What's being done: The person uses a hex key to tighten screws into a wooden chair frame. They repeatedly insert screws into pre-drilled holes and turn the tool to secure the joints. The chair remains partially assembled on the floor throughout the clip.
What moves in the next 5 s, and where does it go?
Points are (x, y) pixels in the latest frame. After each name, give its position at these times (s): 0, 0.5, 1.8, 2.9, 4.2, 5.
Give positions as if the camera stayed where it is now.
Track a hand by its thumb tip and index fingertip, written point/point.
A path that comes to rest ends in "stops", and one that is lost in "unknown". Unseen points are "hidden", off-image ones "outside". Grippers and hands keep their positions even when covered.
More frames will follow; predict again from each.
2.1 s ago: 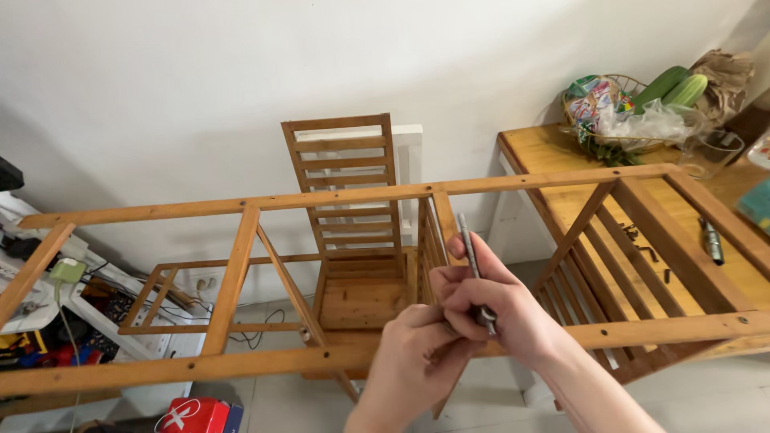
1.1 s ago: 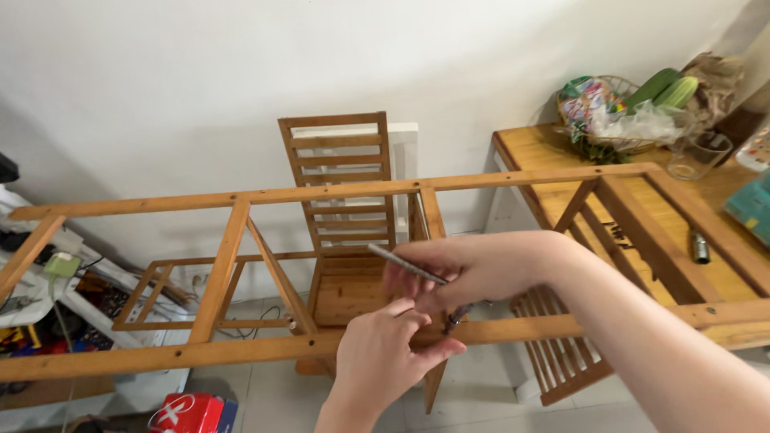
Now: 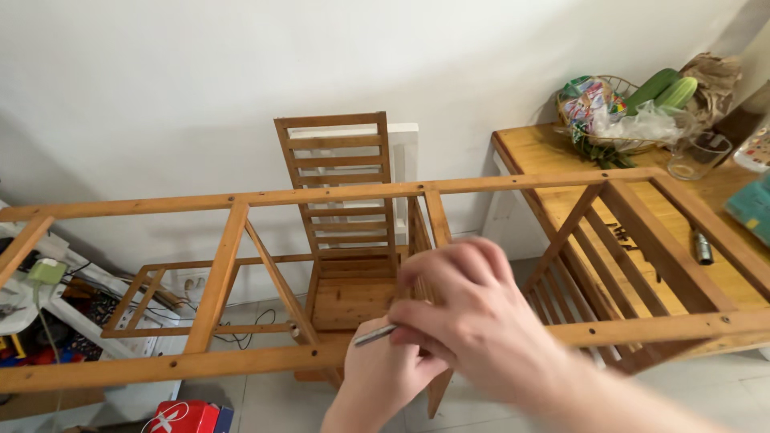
metal L-shaped hex wrench: (375, 334) (458, 409) (462, 322) (519, 305) (479, 324) (534, 321)
wooden frame with slatted panels: (440, 247) (450, 261) (446, 257) (454, 264) stops
left hand: (455, 349)/(439, 331) (458, 348)/(449, 330) (477, 367)/(461, 345) (459, 346)/(473, 334) (446, 336)/(446, 332) (439, 342)/(440, 337)
right hand: (403, 339)/(405, 317) (446, 388)/(454, 382) (479, 351)/(477, 351) (512, 289)/(523, 267) (479, 292)/(486, 280) (467, 325)/(476, 321)

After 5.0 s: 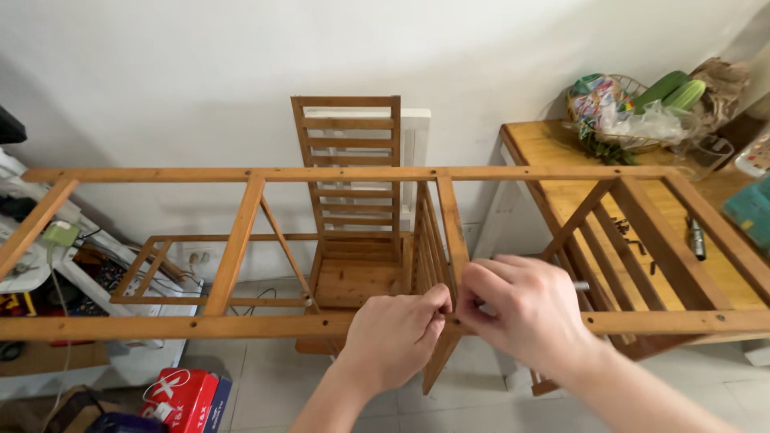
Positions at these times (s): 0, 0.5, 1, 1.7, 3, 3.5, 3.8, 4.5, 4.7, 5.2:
metal L-shaped hex wrench: (529, 293) (460, 276) (474, 264) (559, 267) (580, 314) (588, 325) (563, 308) (765, 272) outside outside
wooden frame with slatted panels: (455, 247) (444, 235) (451, 235) (456, 247) (473, 263) (480, 268) (462, 257) (463, 257) (458, 255) (455, 247)
left hand: (439, 313)/(439, 310) (436, 312)/(440, 309) (438, 316)/(441, 309) (440, 309)/(441, 309) (540, 349)/(532, 338) (554, 361)/(536, 343) (481, 336)/(466, 320) (615, 350)/(595, 306) (709, 363)/(667, 300) (704, 340)/(675, 307)
right hand: (467, 296)/(477, 291) (445, 279)/(445, 262) (448, 301)/(467, 292) (531, 260)/(554, 261) (585, 312)/(584, 306) (605, 311)/(590, 304) (570, 305)/(566, 287) outside outside outside

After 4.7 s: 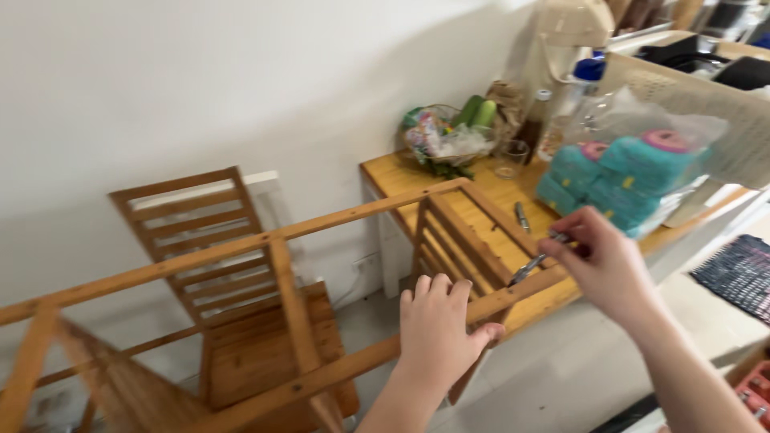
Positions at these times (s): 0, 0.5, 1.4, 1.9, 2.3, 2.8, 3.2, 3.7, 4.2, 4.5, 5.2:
metal L-shaped hex wrench: (541, 256) (535, 255) (523, 265) (540, 251) (589, 272) (528, 243) (516, 232) (501, 210) (452, 180) (442, 177) (429, 177)
wooden frame with slatted panels: (292, 307) (291, 300) (292, 296) (285, 295) (282, 296) (277, 295) (278, 298) (272, 302) stops
left hand: (502, 333)/(467, 291) (511, 312)/(488, 292) (509, 306)/(488, 299) (500, 310)/(482, 298) (496, 307)/(476, 294) (493, 302)/(472, 293) (495, 302)/(476, 296) (497, 297)/(463, 302) (415, 218)/(398, 202) (417, 229)/(404, 215) (424, 224)/(411, 210)
right hand: (546, 243)/(562, 232) (537, 244)/(546, 230) (511, 270)/(519, 256) (502, 272)/(513, 265) (489, 257)/(495, 245) (492, 261)/(497, 252) (498, 235)/(514, 227) (492, 208)/(496, 212) (445, 177)/(455, 170) (436, 175)/(445, 169) (427, 176)/(432, 166)

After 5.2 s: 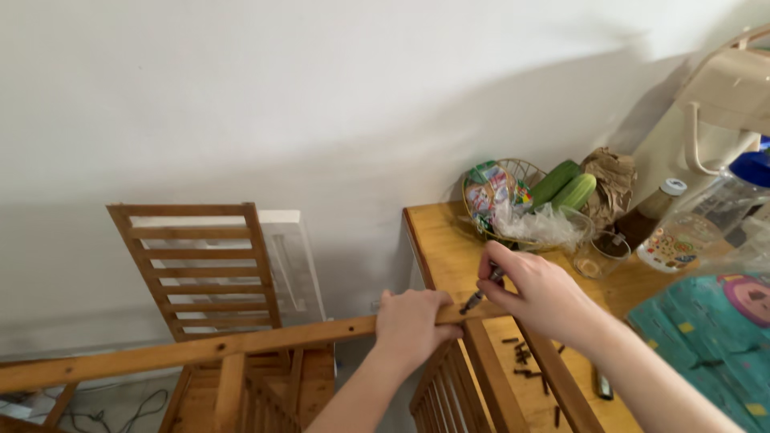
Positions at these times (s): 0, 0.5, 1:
metal L-shaped hex wrench: (485, 287) (482, 289) (517, 270)
right hand: (481, 286)/(492, 272) (476, 291)/(483, 280) (475, 303)/(496, 307)

